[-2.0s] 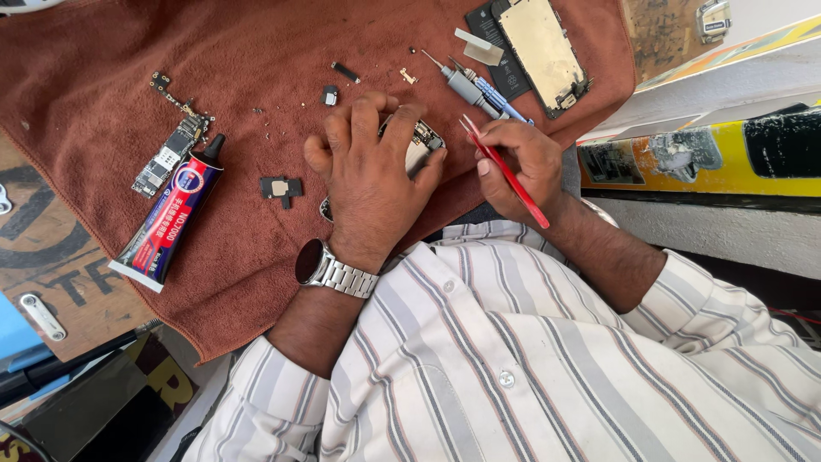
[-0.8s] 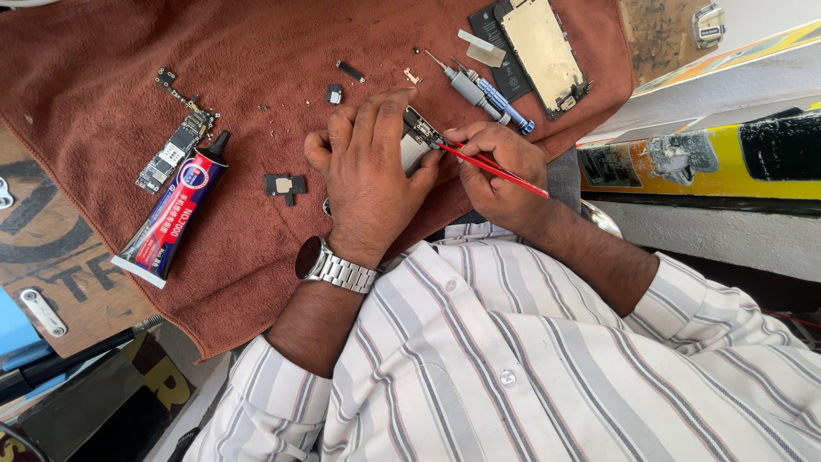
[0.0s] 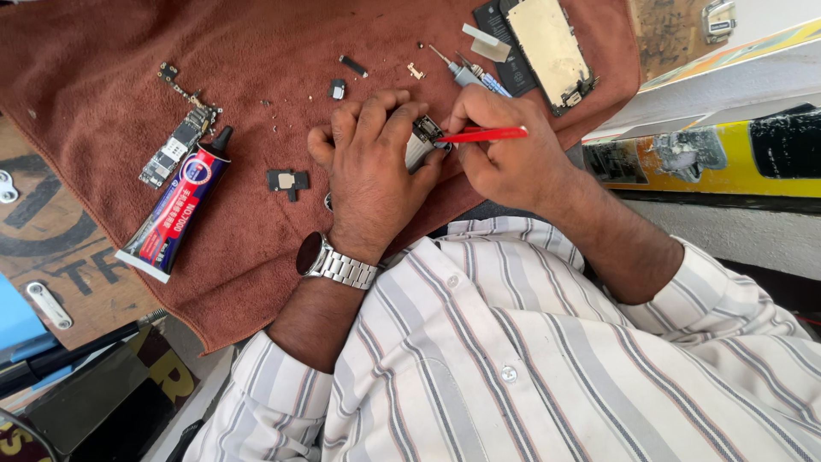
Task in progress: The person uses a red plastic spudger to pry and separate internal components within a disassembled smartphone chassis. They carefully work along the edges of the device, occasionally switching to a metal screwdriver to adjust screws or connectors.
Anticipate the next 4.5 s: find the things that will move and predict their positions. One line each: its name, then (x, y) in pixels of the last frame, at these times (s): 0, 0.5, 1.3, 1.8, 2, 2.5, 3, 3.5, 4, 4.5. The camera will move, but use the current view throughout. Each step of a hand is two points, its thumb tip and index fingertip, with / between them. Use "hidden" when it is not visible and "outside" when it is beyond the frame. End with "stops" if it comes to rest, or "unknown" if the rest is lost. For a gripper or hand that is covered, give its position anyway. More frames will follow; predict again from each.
red tweezers: (482, 135) (490, 74) (508, 248) (516, 249) (512, 154) (522, 111) (493, 131) (511, 74) (499, 127) (513, 91)
left hand: (436, 158)/(419, 110) (438, 160)/(423, 111) (465, 277)/(452, 239) (477, 273)/(464, 237) (452, 197)/(443, 154) (457, 161)/(447, 111) (456, 155)/(450, 104) (460, 156)/(449, 108) (458, 155)/(449, 104) (458, 157)/(458, 129)
right hand: (473, 139)/(467, 131) (460, 111)/(465, 93) (492, 259)/(487, 253) (502, 259)/(499, 252) (483, 169)/(487, 159) (489, 128)/(495, 119) (488, 139)/(482, 127) (480, 112)/(487, 99) (485, 136)/(487, 125) (482, 121)/(489, 107)

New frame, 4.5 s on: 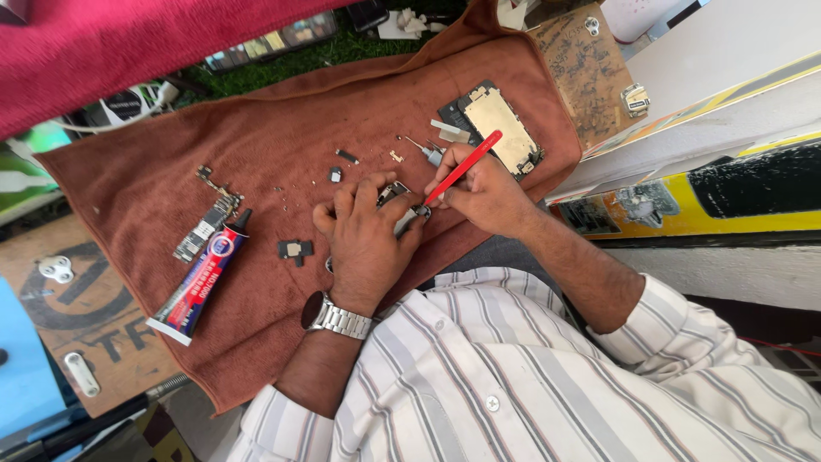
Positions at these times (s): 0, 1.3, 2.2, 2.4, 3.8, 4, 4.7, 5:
red tweezers: (462, 168) (452, 207) (453, 207) (454, 206) (463, 140) (467, 165) (464, 187) (504, 165)
left hand: (421, 224)/(417, 202) (413, 221)/(413, 199) (411, 224)/(410, 202) (411, 222)/(410, 199) (408, 189)/(398, 166) (416, 207)/(407, 184) (424, 228)/(420, 210) (403, 187)/(386, 155)
right hand: (441, 193)/(444, 182) (437, 208)/(433, 198) (433, 209)/(430, 205) (434, 209)/(431, 203) (436, 162)/(437, 152) (441, 182)/(440, 176) (443, 203)/(444, 197) (474, 185)/(474, 173)

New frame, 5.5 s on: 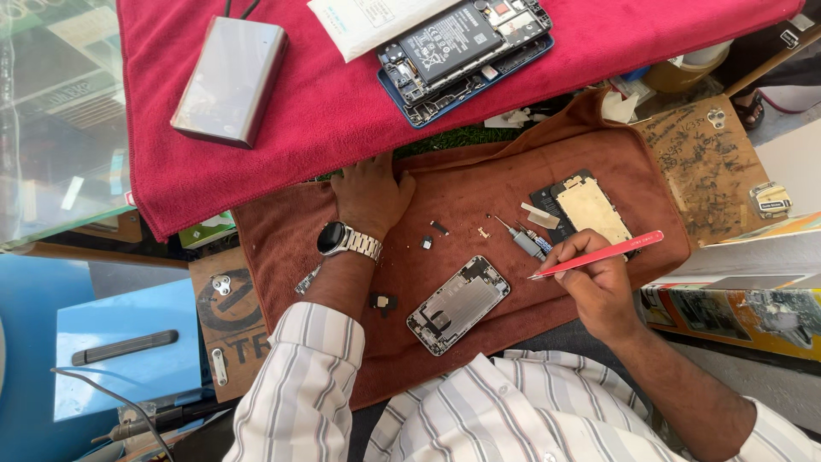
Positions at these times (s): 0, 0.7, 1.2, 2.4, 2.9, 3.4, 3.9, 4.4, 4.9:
red tweezers: (597, 255) (574, 269) (572, 270) (563, 328) (567, 291) (566, 309) (562, 315) stops
left hand: (406, 176)/(385, 148) (405, 175)/(393, 144) (406, 172)/(387, 137) (500, 311)/(486, 265) (496, 311)/(495, 275) (495, 308)/(495, 290) (494, 308)/(502, 287) stops
right hand: (561, 270)/(564, 262) (542, 285)/(542, 279) (544, 286)/(542, 279) (531, 313)/(539, 308) (528, 293)/(541, 289) (530, 302)/(538, 297) (530, 303)/(534, 300) stops

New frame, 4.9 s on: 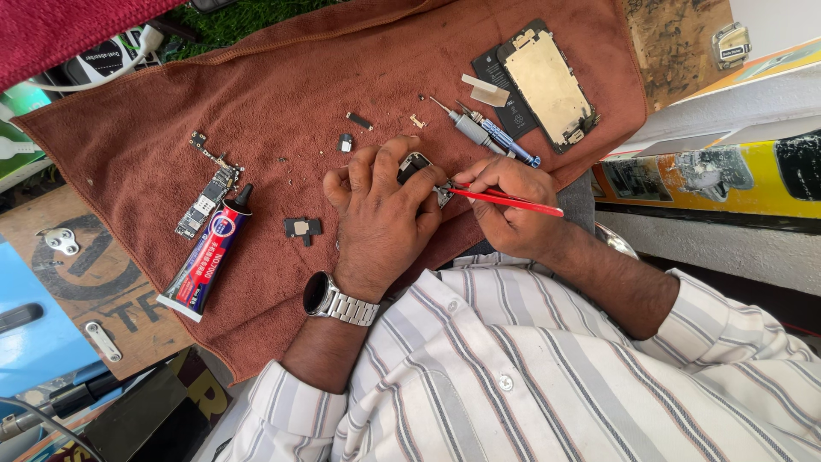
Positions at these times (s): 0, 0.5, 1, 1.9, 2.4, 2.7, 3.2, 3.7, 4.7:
red tweezers: (505, 201) (506, 172) (514, 172) (495, 191) (493, 188) (497, 184) (501, 182) (498, 182) (491, 177)

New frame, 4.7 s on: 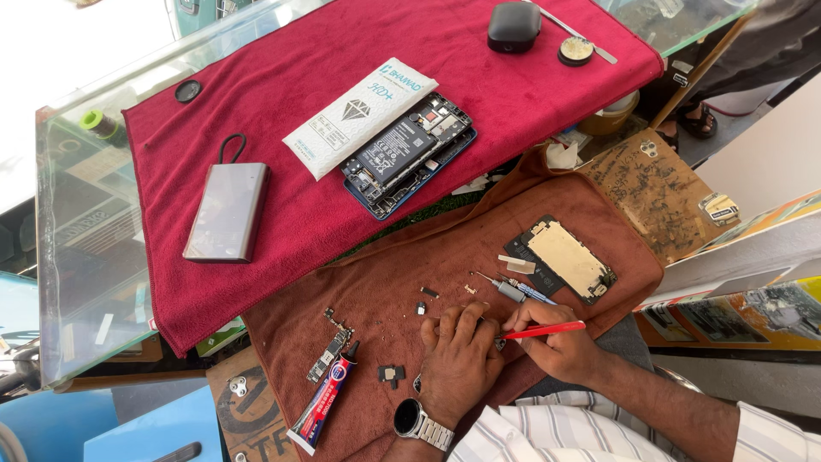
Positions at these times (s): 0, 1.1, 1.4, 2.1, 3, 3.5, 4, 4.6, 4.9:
red tweezers: (543, 330) (533, 338) (540, 320) (541, 322) (550, 321) (553, 321) (548, 333) (548, 360) (542, 370)
left hand: (490, 350)/(491, 328) (489, 350)/(490, 328) (489, 345)/(491, 330) (490, 350)/(492, 329) (489, 348)/(496, 337) (497, 346)/(492, 335) (487, 329)/(475, 305) (503, 352)/(483, 321) (504, 353)/(485, 321)
right hand: (519, 337)/(520, 334) (522, 343)/(517, 338) (518, 333)/(516, 329) (516, 335)/(518, 332) (524, 333)/(527, 330) (526, 330)/(531, 329) (513, 330)/(523, 321) (516, 351)/(522, 345) (515, 354)/(519, 350)

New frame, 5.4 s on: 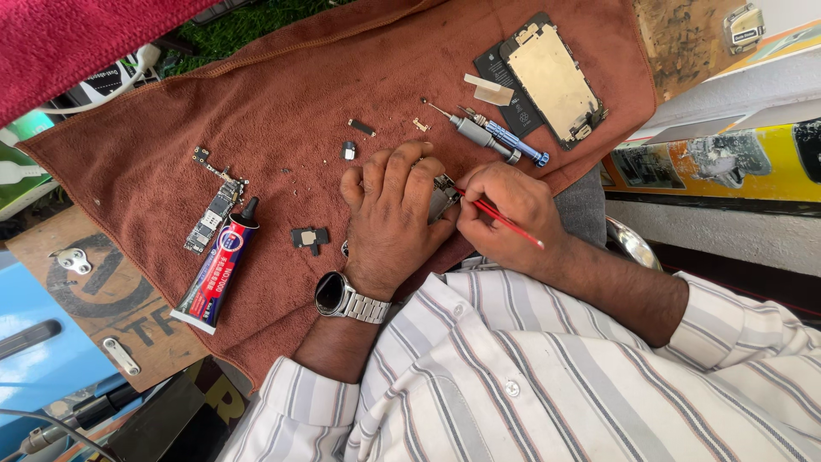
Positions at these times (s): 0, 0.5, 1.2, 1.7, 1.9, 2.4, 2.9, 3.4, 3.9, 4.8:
red tweezers: (499, 217) (523, 161) (522, 189) (524, 180) (525, 184) (530, 207) (499, 235) (491, 220) (487, 215) (475, 205)
left hand: (456, 207)/(438, 163) (457, 208)/(437, 164) (457, 209)/(440, 184) (460, 209)/(441, 182) (459, 208)/(438, 175) (415, 195)/(414, 170) (417, 236)/(413, 225) (420, 229)/(419, 220) (409, 231)/(408, 225) (414, 233)/(409, 223)
right hand: (468, 203)/(475, 197) (478, 171)/(491, 165) (478, 187)/(491, 182) (477, 181)/(492, 175) (479, 187)/(490, 176) (485, 204)/(500, 194) (460, 237)/(470, 227) (458, 228)/(461, 221) (455, 227)/(457, 220) (444, 222)/(455, 213)

